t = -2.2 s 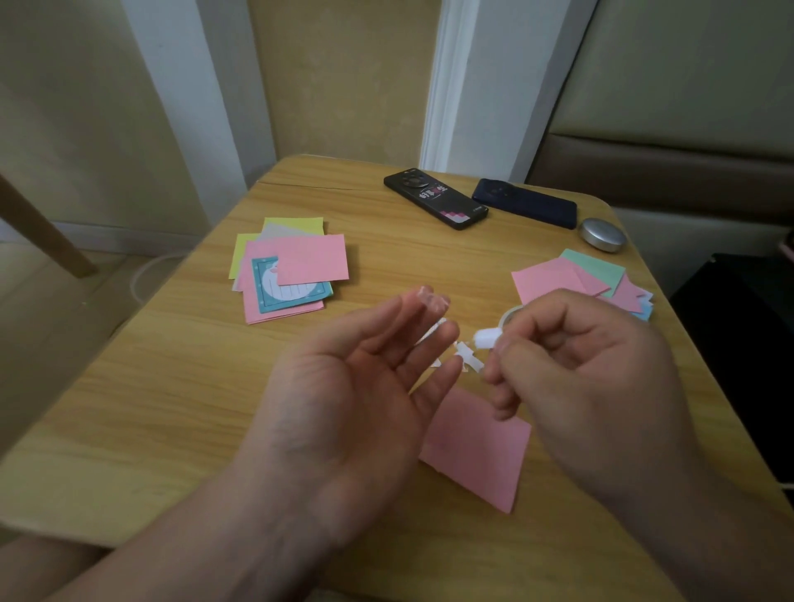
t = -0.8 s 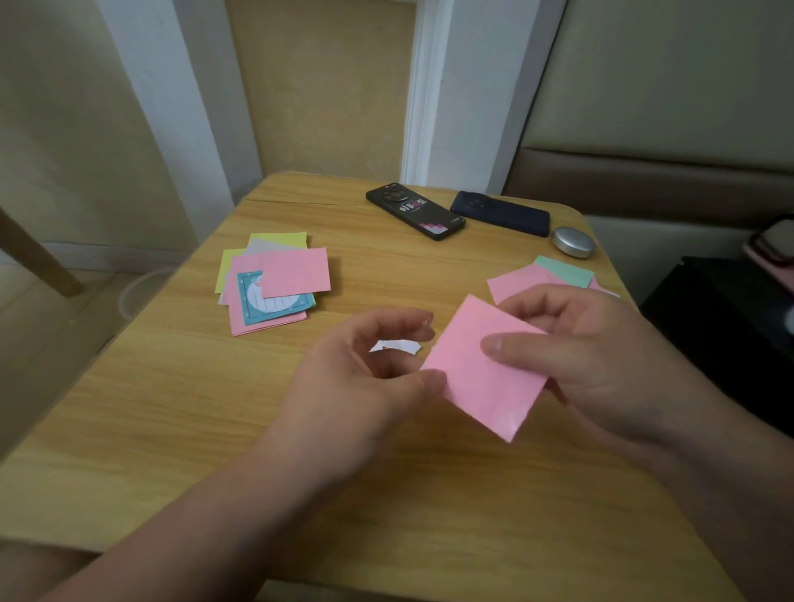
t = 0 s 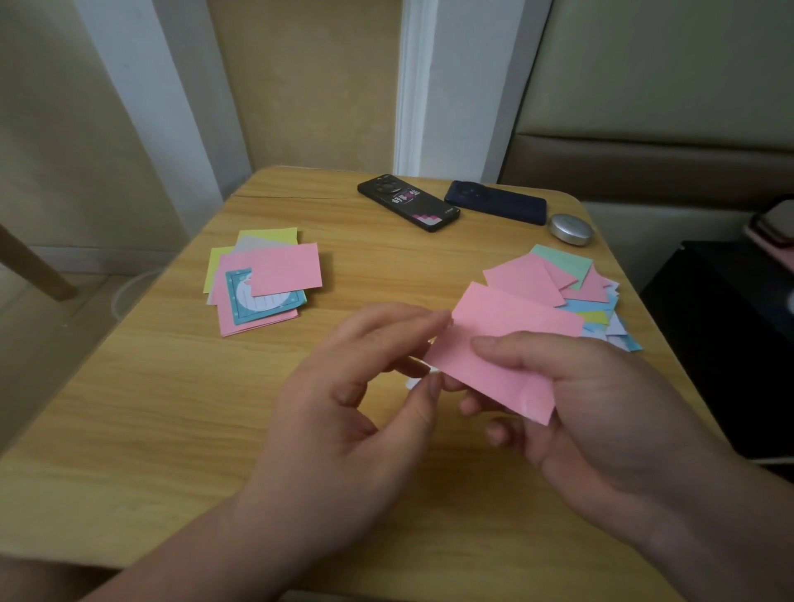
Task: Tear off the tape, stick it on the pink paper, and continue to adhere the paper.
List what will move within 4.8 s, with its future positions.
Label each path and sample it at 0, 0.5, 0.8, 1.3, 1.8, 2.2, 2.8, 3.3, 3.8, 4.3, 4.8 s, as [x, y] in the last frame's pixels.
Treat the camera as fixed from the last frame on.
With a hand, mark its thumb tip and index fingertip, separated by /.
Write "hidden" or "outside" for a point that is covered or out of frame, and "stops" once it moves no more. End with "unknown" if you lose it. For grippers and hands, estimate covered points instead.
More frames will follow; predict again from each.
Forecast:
pink square paper: [506, 349] [518, 360] [513, 373] [505, 374] [460, 363] [444, 342] [435, 342] [407, 368] [420, 356] [434, 392] [446, 416]
pink square paper: [524, 281] [524, 281] [524, 281] [524, 281] [524, 281] [524, 281] [530, 261] [482, 356] [487, 367] [503, 362] [505, 368]
left hand: [433, 379]/[447, 320] [450, 383]/[461, 339] [439, 365]/[460, 341] [397, 400]/[371, 228] [391, 310]/[396, 317] [425, 347]/[417, 351] [414, 319]/[423, 343] [414, 342]/[429, 349] [426, 343]/[454, 351] [416, 343]/[446, 345] [445, 363]/[449, 315]
right hand: [470, 348]/[448, 340] [478, 354]/[462, 329] [483, 362]/[467, 337] [472, 354]/[460, 351] [440, 371]/[442, 384] [515, 248]/[535, 279] [541, 260]/[546, 270] [500, 360]/[465, 344] [504, 344]/[465, 347] [528, 329]/[480, 331] [528, 334]/[478, 345]

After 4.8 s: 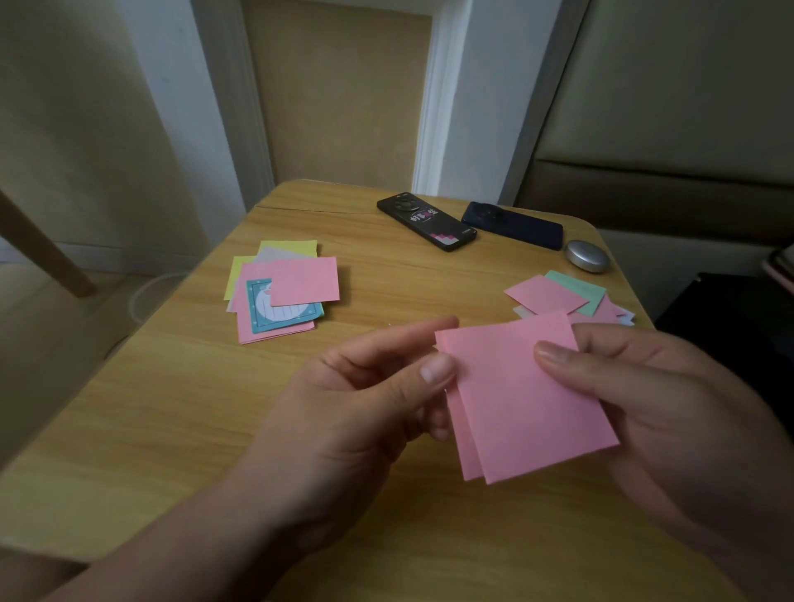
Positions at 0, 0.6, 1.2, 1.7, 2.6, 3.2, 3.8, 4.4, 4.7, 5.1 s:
pink square paper: [465, 441] [479, 473] [512, 410] [518, 373] [502, 372] [509, 367] [507, 373] [493, 390] [480, 397] [481, 380]
pink square paper: [526, 396] [531, 413] [517, 410] [503, 340] [507, 359] [508, 365] [508, 373] [492, 390] [480, 397] [481, 380]
left hand: [467, 388]/[471, 339] [463, 400]/[470, 337] [456, 404]/[461, 353] [450, 400]/[453, 370] [471, 376]/[465, 403] [468, 401]/[479, 399] [474, 408]/[482, 411] [458, 365]/[472, 370] [444, 360]/[461, 367] [439, 353]/[461, 353]
right hand: [550, 363]/[499, 371] [544, 379]/[499, 394] [532, 377]/[493, 390] [527, 421]/[502, 366] [535, 352]/[503, 346] [535, 361]/[506, 350] [529, 351]/[509, 351] [514, 376]/[498, 378] [482, 371]/[491, 385] [499, 338]/[510, 335]

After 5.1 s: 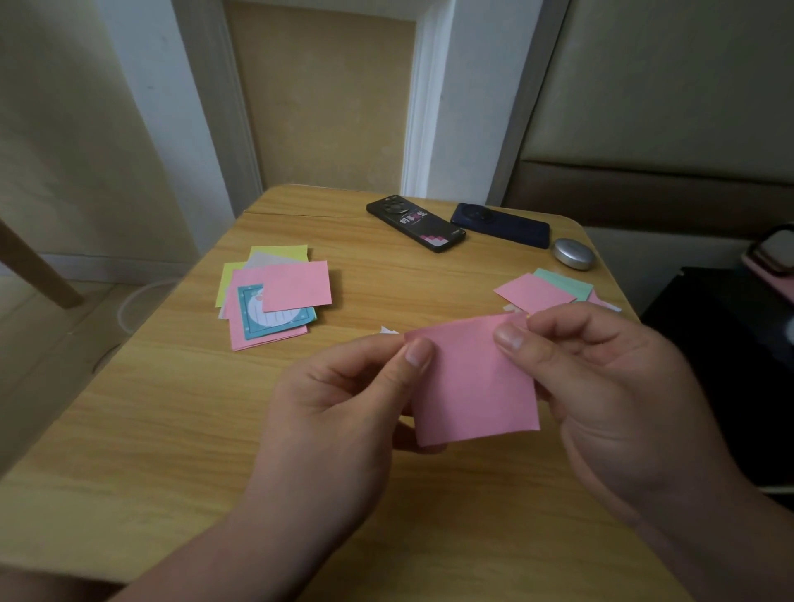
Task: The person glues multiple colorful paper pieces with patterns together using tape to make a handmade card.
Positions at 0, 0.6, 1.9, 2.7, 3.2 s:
pink square paper: [473, 379] [482, 392] [465, 396] [448, 373] [346, 385]
pink square paper: [473, 379] [482, 392] [465, 396] [448, 373] [346, 385]
left hand: [431, 353]/[453, 352] [435, 360]/[457, 365] [429, 361]/[403, 431] [430, 396]/[386, 340] [143, 211]/[175, 331]
right hand: [489, 336]/[500, 334] [506, 352]/[475, 351] [474, 451]/[532, 472] [470, 383]/[482, 404] [347, 367]/[354, 358]

